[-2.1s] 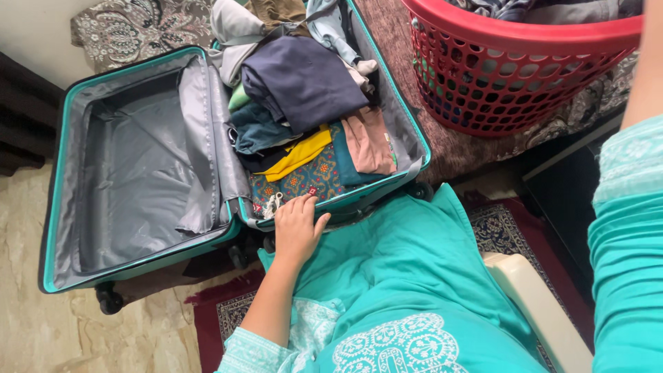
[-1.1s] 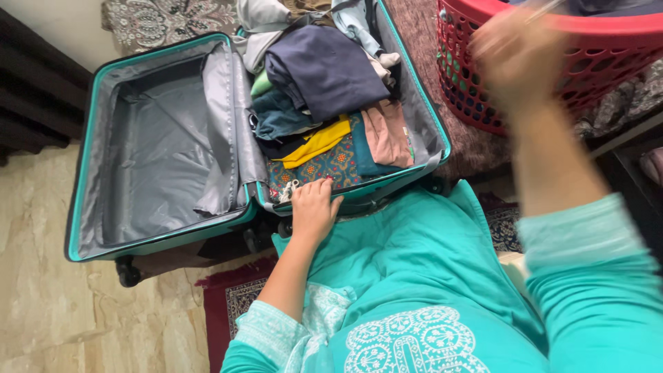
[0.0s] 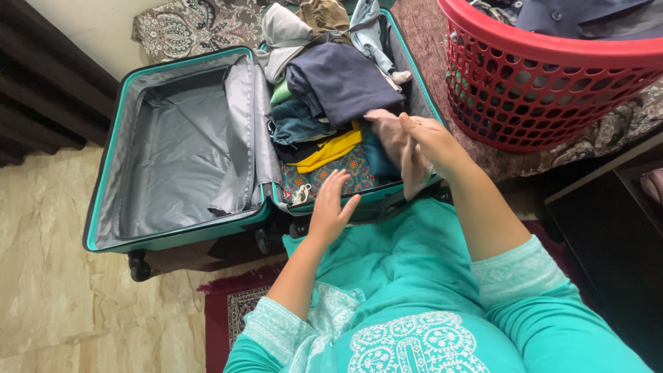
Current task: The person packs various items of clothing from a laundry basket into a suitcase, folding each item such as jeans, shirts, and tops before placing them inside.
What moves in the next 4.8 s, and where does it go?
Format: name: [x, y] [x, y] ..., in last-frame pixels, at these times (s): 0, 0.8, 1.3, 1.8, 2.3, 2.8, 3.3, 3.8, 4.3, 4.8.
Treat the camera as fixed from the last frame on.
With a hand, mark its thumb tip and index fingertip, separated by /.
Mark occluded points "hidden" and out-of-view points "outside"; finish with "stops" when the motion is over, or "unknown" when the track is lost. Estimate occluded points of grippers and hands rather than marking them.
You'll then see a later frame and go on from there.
pink printed T-shirt: [402, 147] [361, 184] [372, 185] [388, 160] [369, 167] [357, 177] [400, 247] [389, 271] stops
left hand: [356, 200]/[346, 178] [340, 191]/[338, 176] [314, 182]/[340, 169] [320, 185]/[307, 176] [282, 186]/[268, 177] [260, 198]/[238, 176] [271, 270]/[286, 259] [320, 275]/[315, 270] [343, 280]/[351, 276] [356, 292]/[351, 267]
right hand: [405, 118]/[396, 131] [378, 169]/[382, 144] [358, 182]/[343, 171] [471, 108]/[435, 91] [449, 133]/[451, 122] [456, 143]/[456, 118] [515, 252]/[510, 242] [451, 239]/[454, 229] [491, 230]/[486, 228] [476, 236]/[476, 224]

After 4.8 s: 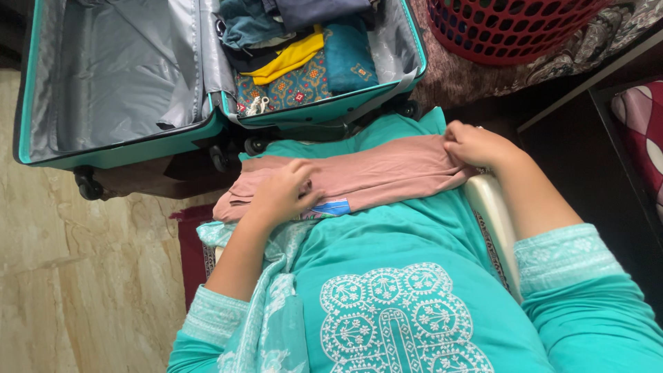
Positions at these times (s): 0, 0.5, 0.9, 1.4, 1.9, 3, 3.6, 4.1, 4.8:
pink printed T-shirt: [357, 178] [357, 175] [360, 171] [370, 163] [306, 182] [293, 182] [296, 181] [292, 179] [325, 96]
left hand: [320, 197]/[316, 173] [325, 221]/[306, 168] [326, 222]/[306, 167] [309, 161]/[287, 135] [257, 150]/[279, 150] [241, 182]/[240, 173] [256, 174]/[235, 177] [260, 163]/[242, 146] [305, 154]/[283, 119]
right hand: [448, 147]/[449, 137] [440, 157]/[448, 154] [463, 134]/[461, 131] [455, 112]/[450, 101] [351, 149]/[340, 122] [341, 215]/[324, 192] [338, 198]/[335, 171] [337, 209]/[323, 170] [347, 83]/[335, 51]

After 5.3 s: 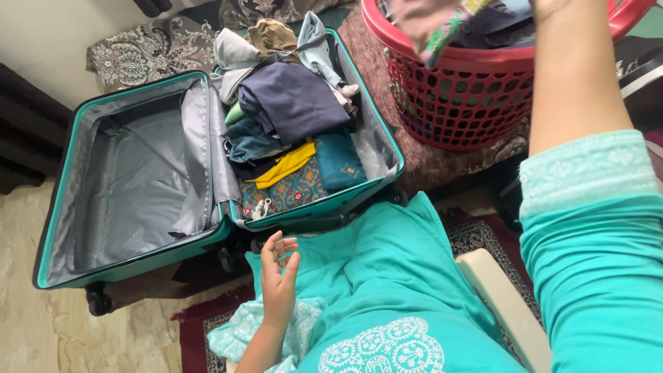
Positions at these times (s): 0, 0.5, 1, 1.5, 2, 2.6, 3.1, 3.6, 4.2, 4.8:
pink printed T-shirt: [388, 150] [447, 88] [498, 36] [505, 39] stops
dark teal garment with gold motifs: [339, 161] [339, 161] [339, 161] [339, 161] [341, 151] [341, 159] [337, 191] [403, 291] [295, 259] [263, 313]
left hand: [296, 256]/[280, 232] [296, 250]/[281, 229] [303, 254]/[287, 231] [313, 235]/[300, 209] [321, 229]/[309, 197] [337, 230]/[319, 201] [355, 267]/[353, 253] [339, 278]/[319, 239] [227, 267]/[208, 257] [168, 282]/[154, 286]

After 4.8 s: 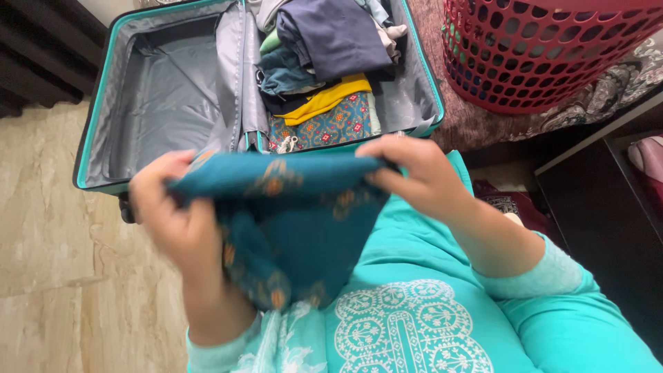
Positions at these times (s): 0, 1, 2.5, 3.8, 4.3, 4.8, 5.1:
dark teal garment with gold motifs: [290, 218] [314, 212] [323, 195] hidden hidden outside outside
left hand: [200, 179]/[187, 179] [264, 204]/[264, 217] [294, 185]/[281, 186] [305, 174]/[301, 168] [304, 173]/[300, 165] [304, 176]/[298, 166] [307, 180]/[299, 168]
right hand: [370, 183]/[359, 168] [346, 220]/[349, 215] [341, 182]/[335, 173] unknown

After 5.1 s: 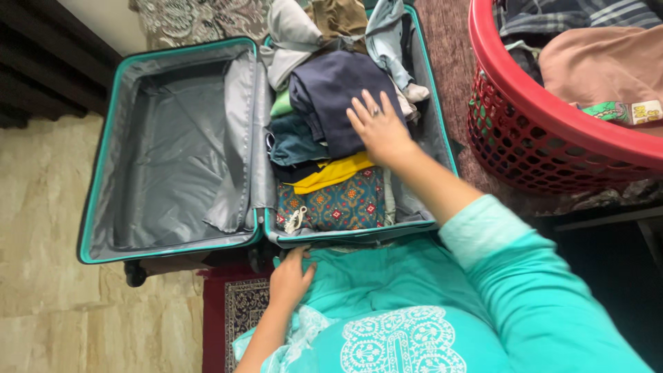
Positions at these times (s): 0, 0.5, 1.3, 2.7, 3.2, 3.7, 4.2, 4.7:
navy blue pants: [340, 98] [332, 99] [345, 133] [323, 190] [320, 201] [315, 206] [302, 205] [360, 161]
left hand: [314, 265]/[306, 248] [321, 258]/[317, 244] [287, 233]/[298, 210] [258, 218]/[255, 200] [286, 227]/[268, 203] [271, 231]/[261, 206] [239, 222]/[248, 213] [284, 182]/[285, 168]
right hand: [367, 139]/[346, 110] [346, 102]/[344, 90] outside [404, 140]/[402, 126] [307, 223]/[294, 193] [307, 244]/[302, 216] [363, 188]/[376, 169] [430, 130]/[425, 124]

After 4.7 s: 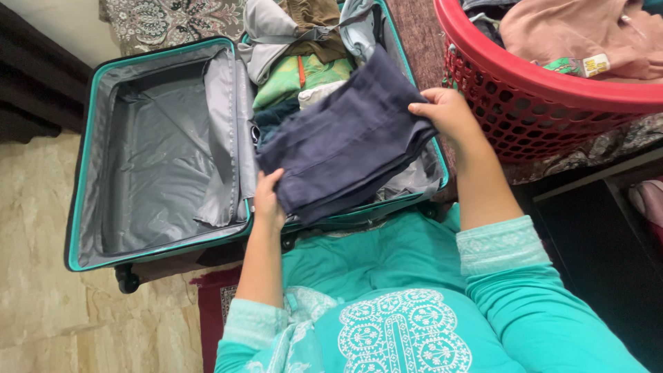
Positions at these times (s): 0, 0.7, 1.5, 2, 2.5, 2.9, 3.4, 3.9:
navy blue pants: [347, 143] [341, 160] [339, 170] [343, 151] outside outside outside outside
left hand: [275, 171]/[275, 159] [314, 179]/[314, 165] [321, 180]/[314, 165] [296, 168]/[304, 158] [295, 168]/[303, 161] [299, 169]/[307, 162] [298, 168]/[306, 161] [333, 180]/[332, 173]
right hand: [411, 107]/[406, 102] [324, 207]/[319, 185] [361, 144]/[359, 147] [358, 152]/[353, 122] outside [535, 1]/outside [463, 22]/outside unknown

